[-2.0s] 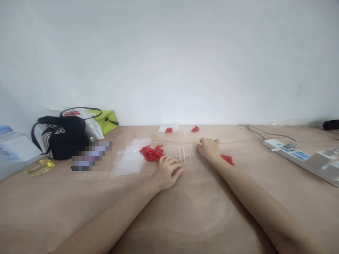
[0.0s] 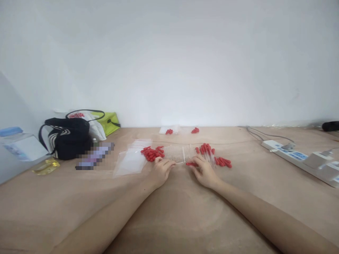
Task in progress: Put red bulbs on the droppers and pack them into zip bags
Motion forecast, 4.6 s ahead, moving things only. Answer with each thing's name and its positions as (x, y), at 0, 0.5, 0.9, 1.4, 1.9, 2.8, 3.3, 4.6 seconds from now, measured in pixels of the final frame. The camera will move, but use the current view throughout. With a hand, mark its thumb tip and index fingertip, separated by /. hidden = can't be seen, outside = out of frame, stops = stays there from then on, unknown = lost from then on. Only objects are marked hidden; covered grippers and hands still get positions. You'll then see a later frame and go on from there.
red rubber bulb: (190, 164) (190, 166) (191, 168) (191, 170) (190, 169) (203, 148) hidden hidden
clear glass dropper tube: (178, 164) (181, 165) (182, 168) (182, 169) (182, 169) (203, 158) hidden hidden
red rubber bulb: hidden hidden hidden hidden hidden hidden (228, 161) (190, 163)
left hand: (173, 165)/(176, 166) (173, 167)/(180, 167) (172, 168)/(182, 168) (176, 170)/(183, 171) (179, 170)/(184, 170) (179, 170)/(181, 164) (185, 150)/(179, 149) (176, 166)/(179, 168)
right hand: (193, 166)/(188, 165) (190, 169)/(187, 168) (189, 169)/(187, 171) (189, 172)/(187, 173) (187, 171)/(185, 169) (199, 148)/(201, 143) (225, 159)/(226, 160) (191, 165)/(186, 165)

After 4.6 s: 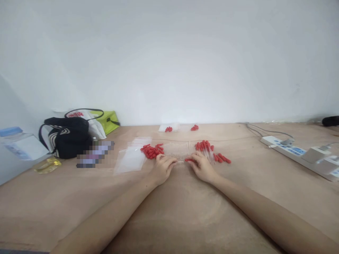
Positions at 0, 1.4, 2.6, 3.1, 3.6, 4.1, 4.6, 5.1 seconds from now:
red rubber bulb: (189, 160) (189, 167) (197, 145) (206, 141) hidden hidden hidden hidden
clear glass dropper tube: (179, 162) (182, 166) (191, 157) (207, 152) hidden hidden hidden hidden
red rubber bulb: hidden hidden hidden hidden hidden (218, 157) (219, 157) (213, 150)
left hand: (175, 163)/(178, 165) (175, 166)/(181, 168) (180, 165)/(180, 166) (179, 166)/(179, 167) (180, 157)/(180, 158) (192, 146)/(189, 145) (191, 143)/(189, 143) (172, 166)/(173, 167)
right hand: (190, 162)/(185, 162) (187, 169)/(185, 169) (201, 142)/(199, 141) (204, 141)/(204, 138) (216, 146)/(217, 148) (219, 156)/(220, 158) (217, 156)/(217, 158) (211, 151)/(211, 150)

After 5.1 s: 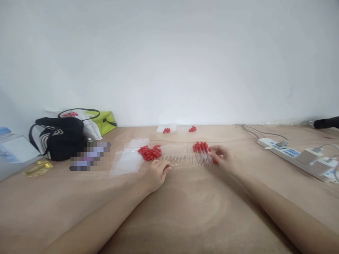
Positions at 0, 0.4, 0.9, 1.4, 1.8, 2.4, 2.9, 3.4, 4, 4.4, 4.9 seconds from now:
red rubber bulb: (211, 152) (195, 172) (189, 168) (191, 169) (191, 170) (192, 173) (190, 175) (189, 173) (209, 137) (206, 141) hidden
clear glass dropper tube: (173, 166) (175, 166) (178, 167) (180, 169) (182, 170) (182, 173) (182, 174) (181, 173) (208, 148) (206, 152) hidden
left hand: (170, 168)/(171, 169) (170, 167)/(173, 168) (173, 168)/(177, 169) (175, 171)/(182, 169) (175, 172)/(184, 171) (176, 175)/(184, 174) (178, 175)/(184, 176) (178, 175)/(184, 175) (178, 170)/(179, 166) (188, 155)/(185, 151) (190, 150)/(187, 149)
right hand: (209, 153)/(209, 151) (194, 176)/(193, 169) (191, 169)/(188, 171) (190, 172)/(186, 172) (191, 171)/(187, 172) (189, 176)/(187, 176) (187, 178)/(186, 177) (184, 178)/(184, 176) (207, 139)/(208, 136) (202, 142)/(204, 140) (217, 156)/(222, 156)

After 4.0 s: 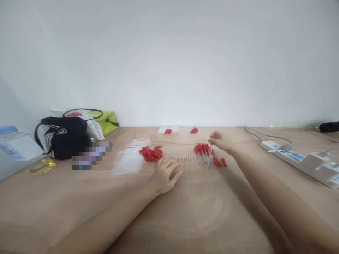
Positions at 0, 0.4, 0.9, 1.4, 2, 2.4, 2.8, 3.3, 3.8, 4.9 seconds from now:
red rubber bulb: (219, 164) (219, 164) (219, 161) (215, 152) (189, 165) (188, 165) (188, 168) (189, 172) (189, 172) (202, 143)
clear glass dropper tube: hidden hidden hidden (183, 150) (179, 166) (179, 166) (180, 169) (180, 172) (180, 173) (203, 155)
left hand: (179, 172)/(181, 167) (189, 156)/(187, 153) (192, 152)/(188, 151) (185, 147)/(185, 147) (176, 168)/(177, 169) (176, 168)/(178, 170) (177, 170)/(180, 172) (178, 173)/(181, 175) (179, 173)/(182, 176) (196, 155)/(193, 153)
right hand: (209, 141)/(210, 138) (204, 143)/(206, 141) (219, 158)/(224, 159) (214, 150)/(211, 151) (187, 167)/(186, 165) (186, 168)/(184, 168) (185, 171)/(184, 171) (185, 175)/(184, 176) (183, 175)/(183, 176) (200, 143)/(201, 140)

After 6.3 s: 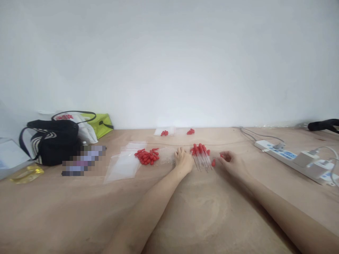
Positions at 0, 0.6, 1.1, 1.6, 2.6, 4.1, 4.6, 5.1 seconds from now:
red rubber bulb: (224, 156) (190, 165) (186, 172) (186, 174) (186, 177) (196, 146) hidden hidden
clear glass dropper tube: hidden (175, 166) (177, 172) (177, 174) (178, 177) (196, 158) hidden hidden
left hand: (191, 156)/(189, 155) (168, 171)/(174, 171) (172, 173)/(176, 174) (173, 174)/(178, 174) (176, 177)/(181, 179) (177, 175)/(179, 175) (183, 161)/(183, 158) (190, 155)/(187, 153)
right hand: (219, 158)/(220, 156) (191, 168)/(186, 165) (185, 175)/(180, 173) (184, 177)/(181, 177) (182, 180)/(182, 180) (194, 145)/(193, 145) (212, 153)/(213, 155) (211, 160)/(214, 160)

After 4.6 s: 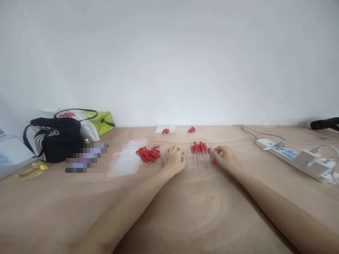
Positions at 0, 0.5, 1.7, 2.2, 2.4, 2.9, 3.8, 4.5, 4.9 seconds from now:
red rubber bulb: (214, 160) (214, 161) (188, 169) (189, 170) (188, 171) (188, 174) (192, 160) (189, 142) (187, 147)
clear glass dropper tube: hidden hidden (178, 168) (180, 170) (180, 172) (179, 174) (182, 168) (190, 153) (188, 157)
left hand: (183, 158)/(184, 156) (190, 153)/(188, 151) (173, 169)/(176, 171) (175, 171)/(180, 171) (175, 172)/(181, 172) (176, 174)/(181, 176) (180, 174)/(183, 169) (182, 167)/(184, 169) (180, 166)/(185, 170)
right hand: (213, 151)/(214, 153) (212, 158)/(214, 158) (188, 172)/(183, 169) (187, 173)/(182, 171) (187, 173)/(183, 173) (186, 177)/(184, 177) (190, 159)/(188, 156) (189, 143)/(190, 143) (187, 150)/(189, 152)

